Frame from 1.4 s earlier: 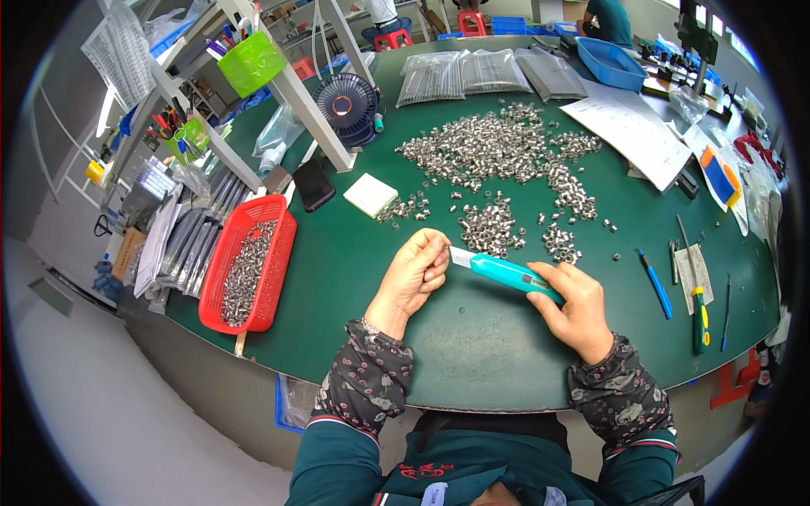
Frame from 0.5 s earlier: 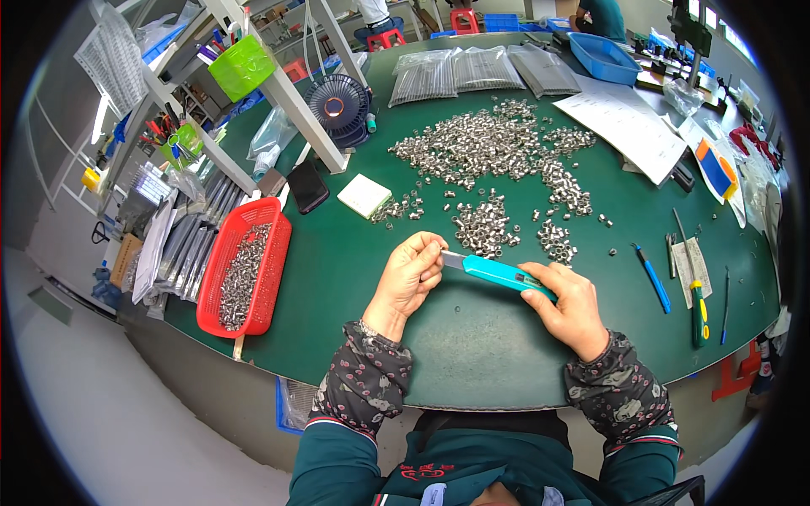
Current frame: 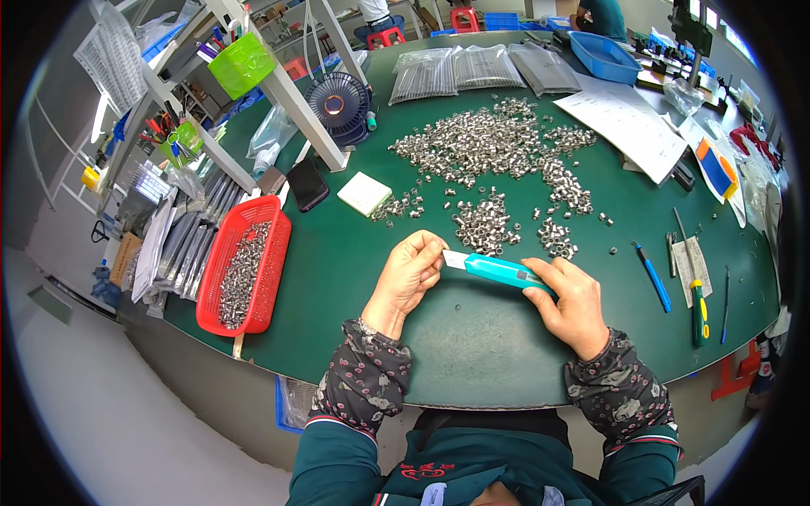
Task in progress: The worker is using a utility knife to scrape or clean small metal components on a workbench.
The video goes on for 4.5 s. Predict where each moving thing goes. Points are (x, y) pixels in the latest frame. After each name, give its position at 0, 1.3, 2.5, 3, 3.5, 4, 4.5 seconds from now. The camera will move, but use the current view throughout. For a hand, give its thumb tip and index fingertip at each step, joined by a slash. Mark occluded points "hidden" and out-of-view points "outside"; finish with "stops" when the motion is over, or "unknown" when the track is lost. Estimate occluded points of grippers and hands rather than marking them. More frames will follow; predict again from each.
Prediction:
teal utility knife: (501, 272) (501, 279) (509, 264) (505, 270) (503, 273) (515, 258) (524, 244)
handful of small metal parts: (440, 252) (431, 238) (433, 249) (440, 240) (441, 244) (439, 247) (455, 247)
left hand: (435, 239)/(439, 249) (422, 228)/(434, 234) (425, 230)/(441, 245) (430, 234)/(443, 232) (434, 237)/(445, 235) (432, 232)/(443, 247) (454, 242)/(455, 251)
right hand: (529, 292)/(530, 266) (523, 302)/(524, 276) (530, 287)/(532, 260) (524, 296)/(526, 266) (523, 297)/(524, 269) (535, 283)/(539, 258) (540, 274)/(547, 246)

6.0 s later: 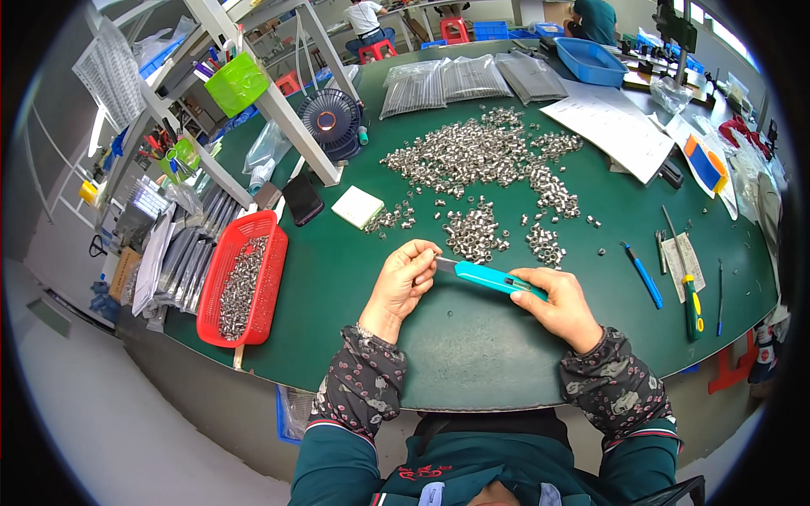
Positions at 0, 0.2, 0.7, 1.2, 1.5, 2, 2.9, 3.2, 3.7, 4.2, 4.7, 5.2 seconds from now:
handful of small metal parts: (434, 257) (434, 257) (435, 261) (431, 264) (430, 264) (411, 260) (427, 248) (430, 250) (433, 256) (430, 249) (431, 249) (435, 253)
left hand: (429, 251)/(436, 250) (430, 251)/(436, 252) (430, 250)/(432, 257) (429, 246)/(428, 264) (428, 245)/(428, 270) (406, 236)/(416, 246) (421, 244)/(429, 241) (424, 248)/(432, 243) (429, 253)/(438, 251) (425, 245)/(436, 242) (425, 248)/(431, 239) (435, 252)/(439, 247)
right hand: (513, 299)/(512, 277) (514, 297)/(514, 274) (515, 297)/(516, 274) (516, 297)/(516, 274) (517, 297)/(518, 273) (515, 308)/(517, 281) (513, 302)/(514, 275) (512, 304)/(510, 282) (519, 300)/(514, 267) (520, 293)/(522, 262) (516, 298)/(515, 269) (516, 302)/(511, 278)

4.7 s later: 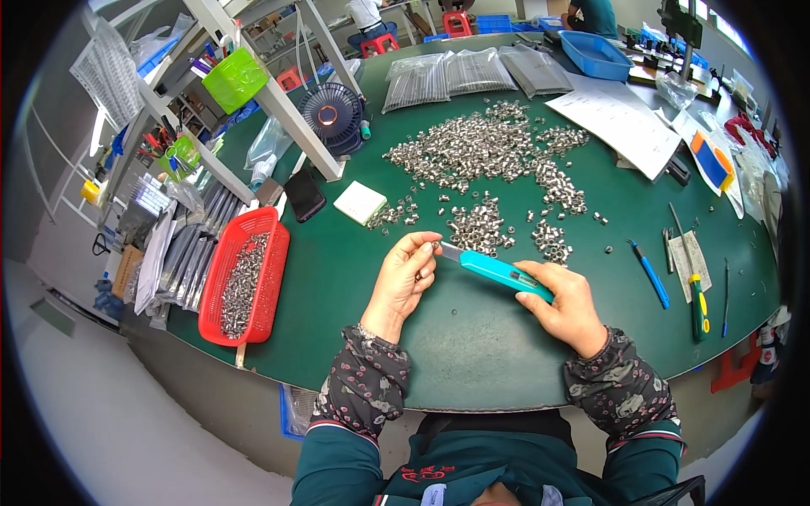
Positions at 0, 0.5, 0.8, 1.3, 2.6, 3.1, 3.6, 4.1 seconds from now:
teal utility knife: (499, 272) (500, 276) (497, 266) (496, 277) (497, 277) (508, 254) (502, 267) (495, 278)
right hand: (521, 297)/(520, 267) (521, 300)/(516, 276) (521, 297)/(524, 263) (518, 301)/(516, 273) (519, 301)/(517, 272) (530, 284)/(534, 255) (525, 293)/(525, 264) (517, 302)/(513, 274)

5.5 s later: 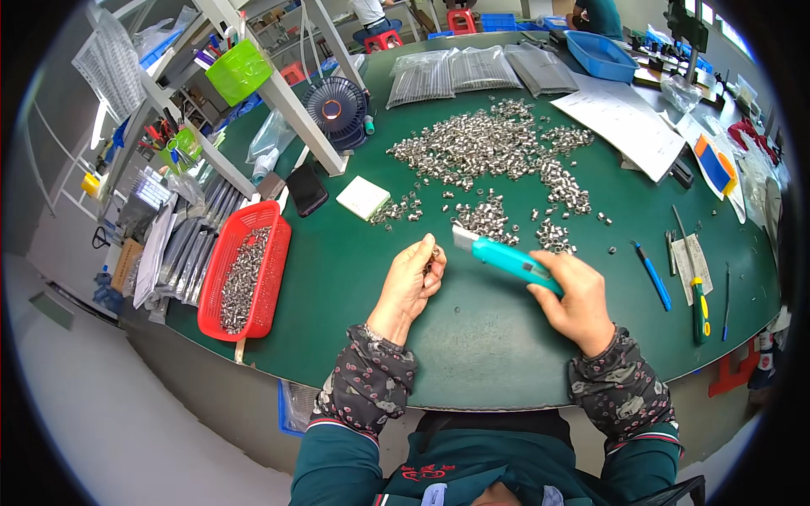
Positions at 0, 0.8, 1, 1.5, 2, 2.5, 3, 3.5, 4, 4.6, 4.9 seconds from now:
teal utility knife: (509, 259) (529, 236) (525, 238) (504, 271) (500, 275) (506, 260) (505, 271) stops
handful of small metal parts: (433, 256) (473, 257) (458, 256) (440, 240) (441, 248) (435, 254) (425, 245) (435, 240) (440, 250) stops
left hand: (427, 234)/(438, 259) (482, 263)/(473, 256) (477, 254)/(469, 255) (433, 239)/(436, 235) (431, 238)/(442, 242) (427, 234)/(442, 249) (420, 231)/(433, 230) (428, 237)/(437, 233) (436, 240)/(443, 241) (437, 240)/(444, 249) (438, 241)/(445, 251)
right hand: (532, 289)/(534, 258) (549, 268)/(557, 239) (545, 271)/(553, 242) (523, 297)/(523, 267) (522, 299)/(519, 271) (528, 290)/(531, 260) (527, 298)/(528, 268) (525, 300)/(525, 270) (522, 303)/(521, 275) (526, 298)/(527, 269) (527, 297)/(528, 268)

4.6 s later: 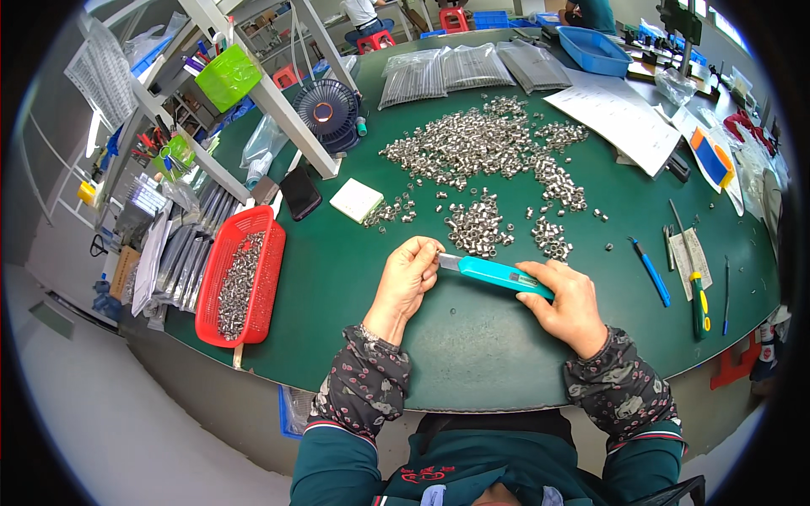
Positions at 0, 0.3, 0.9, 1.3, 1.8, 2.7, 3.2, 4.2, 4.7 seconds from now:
teal utility knife: (497, 275) (497, 274) (496, 277) (493, 279) (493, 278) (500, 272) (499, 273) (494, 296) (499, 270)
handful of small metal parts: (437, 256) (438, 257) (434, 260) (433, 264) (436, 273) (437, 245) (437, 250) (416, 244) (431, 240)
left hand: (432, 241)/(439, 250) (432, 242)/(439, 252) (432, 239)/(435, 260) (432, 241)/(434, 264) (438, 251)/(433, 272) (431, 246)/(433, 238) (433, 248)/(438, 243) (408, 234)/(417, 234) (425, 240)/(432, 231)
right hand: (523, 298)/(523, 269) (524, 297)/(524, 268) (524, 299)/(522, 269) (524, 298)/(523, 270) (530, 295)/(526, 266) (522, 299)/(520, 275) (522, 299)/(520, 273) (526, 312)/(520, 285) (524, 297)/(526, 268)

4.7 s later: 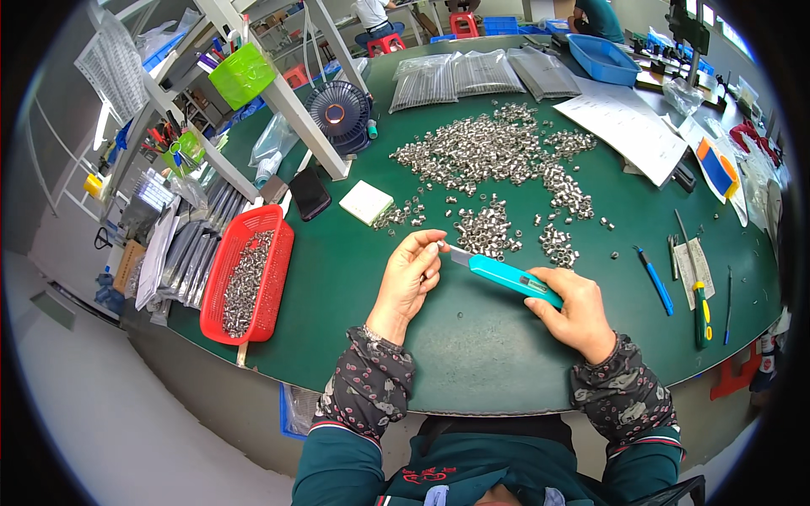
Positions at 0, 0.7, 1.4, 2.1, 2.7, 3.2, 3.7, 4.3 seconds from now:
left hand: (435, 245)/(441, 235) (441, 248)/(445, 238) (439, 246)/(447, 243) (441, 257)/(449, 252) (430, 248)/(440, 244) stops

